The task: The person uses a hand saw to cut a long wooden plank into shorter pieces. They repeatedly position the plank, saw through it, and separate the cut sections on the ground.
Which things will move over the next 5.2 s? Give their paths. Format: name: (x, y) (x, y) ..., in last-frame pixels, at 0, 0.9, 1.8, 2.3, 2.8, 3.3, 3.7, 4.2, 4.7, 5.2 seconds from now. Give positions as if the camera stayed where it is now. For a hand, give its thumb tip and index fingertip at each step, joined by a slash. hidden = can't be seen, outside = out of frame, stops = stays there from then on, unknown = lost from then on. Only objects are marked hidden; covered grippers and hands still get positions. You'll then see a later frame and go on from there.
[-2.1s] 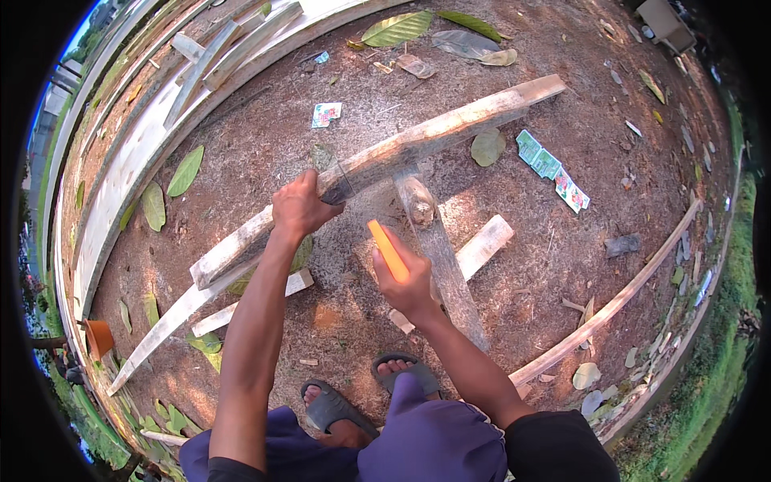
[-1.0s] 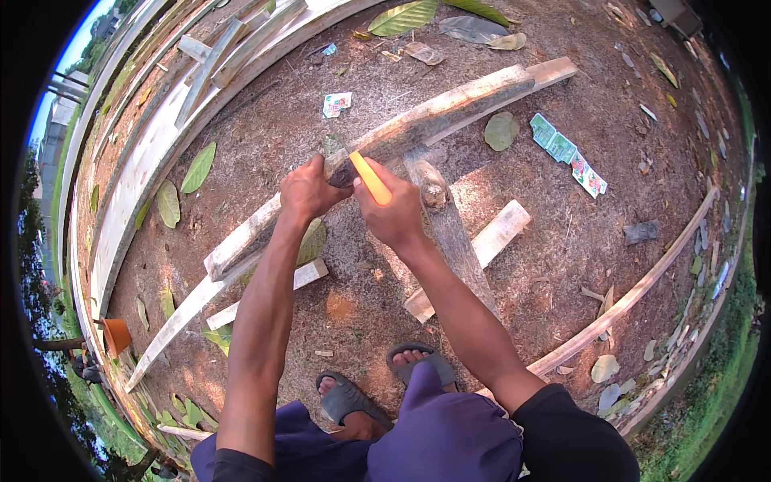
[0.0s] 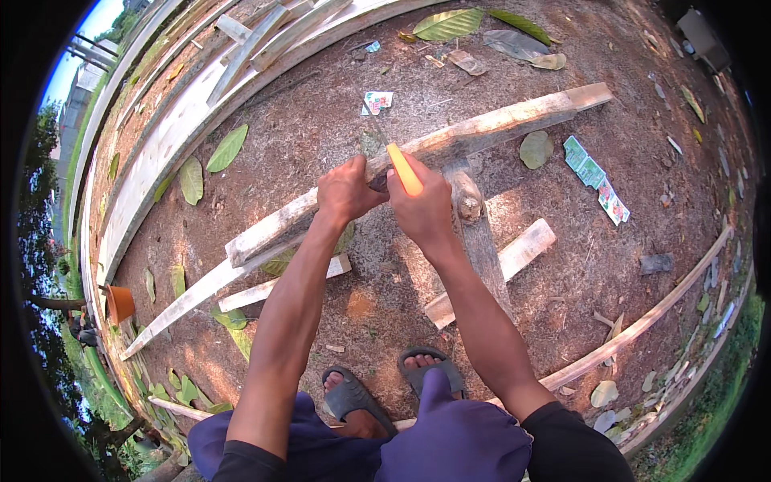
hand saw with orange handle: (393, 148) (445, 289) (440, 268) (437, 256) (428, 241) (425, 228) (399, 167) (393, 165) (388, 154) (392, 154)
right hand: (400, 189)/(408, 169) (442, 306)/(448, 278) (437, 284)/(442, 255) (437, 278)/(443, 251) (426, 269)/(433, 241) (424, 257)/(430, 231) (403, 201)/(410, 180) (398, 200)/(407, 179) (391, 186)/(394, 170) (396, 189)/(405, 168)

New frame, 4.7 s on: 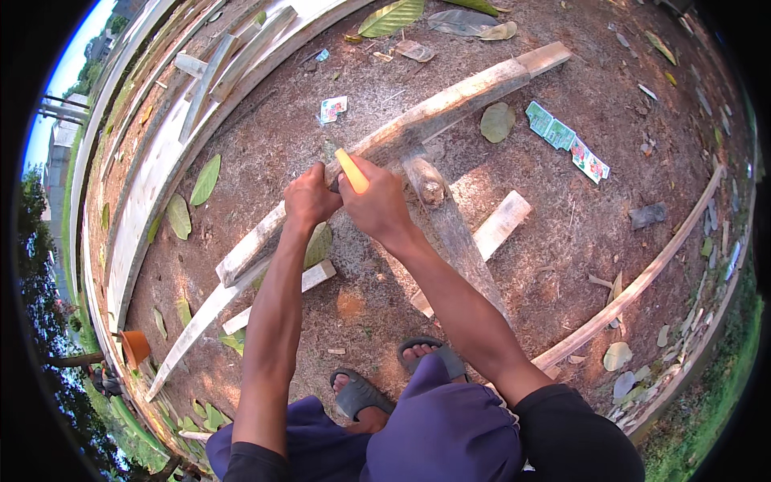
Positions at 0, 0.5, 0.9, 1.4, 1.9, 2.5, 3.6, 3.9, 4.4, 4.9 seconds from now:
hand saw with orange handle: (341, 154) (345, 153) (387, 222) (397, 233) (397, 232) (360, 172) (360, 186) (401, 234) (400, 242) (412, 254)
right hand: (348, 184)/(350, 168) (354, 186)/(361, 164) (395, 251)/(398, 223) (400, 261)/(403, 235) (400, 260)/(403, 232) (371, 211)/(375, 186) (372, 215)/(376, 189) (402, 259)/(405, 231) (405, 267)/(408, 238) (414, 276)/(415, 249)

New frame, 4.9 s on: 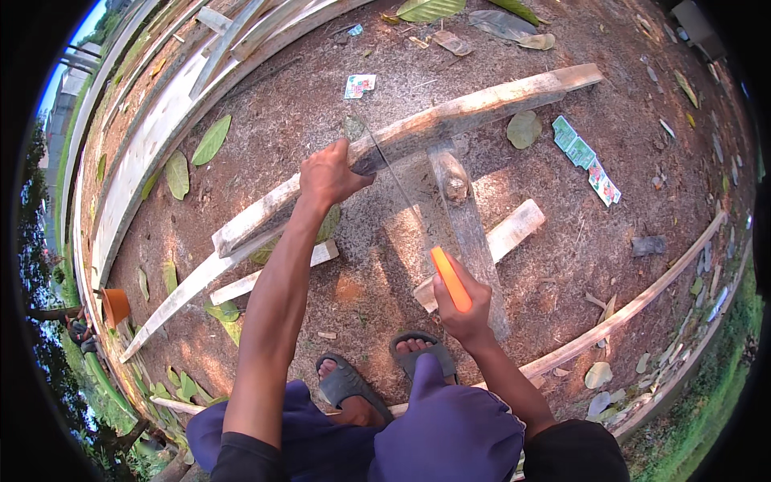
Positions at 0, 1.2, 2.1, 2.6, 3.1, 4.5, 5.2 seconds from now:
hand saw with orange handle: (436, 251) (387, 147) (406, 186) (415, 207) (421, 211) (448, 285) (407, 179)
right hand: (434, 274)/(439, 246) (396, 194)/(404, 170) (410, 225)/(418, 197) (418, 239)/(425, 212) (421, 242)/(425, 218) (448, 312)/(454, 283) (424, 231)/(431, 203)

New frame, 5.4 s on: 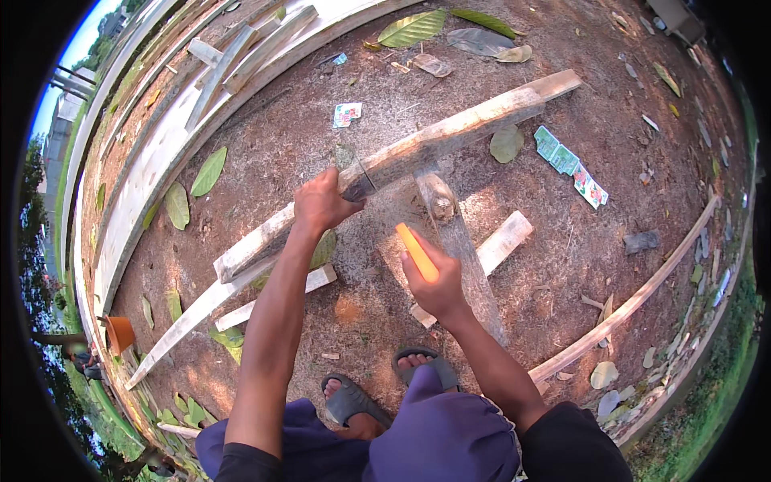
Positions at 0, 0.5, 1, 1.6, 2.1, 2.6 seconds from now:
hand saw with orange handle: (401, 228) (385, 193) (438, 270) (411, 228) (375, 156) (385, 171)
right hand: (405, 256)/(407, 233) (390, 223)/(399, 213) (443, 304)/(445, 307) (419, 265)/(425, 271) (383, 188)/(393, 199) (396, 205)/(403, 216)

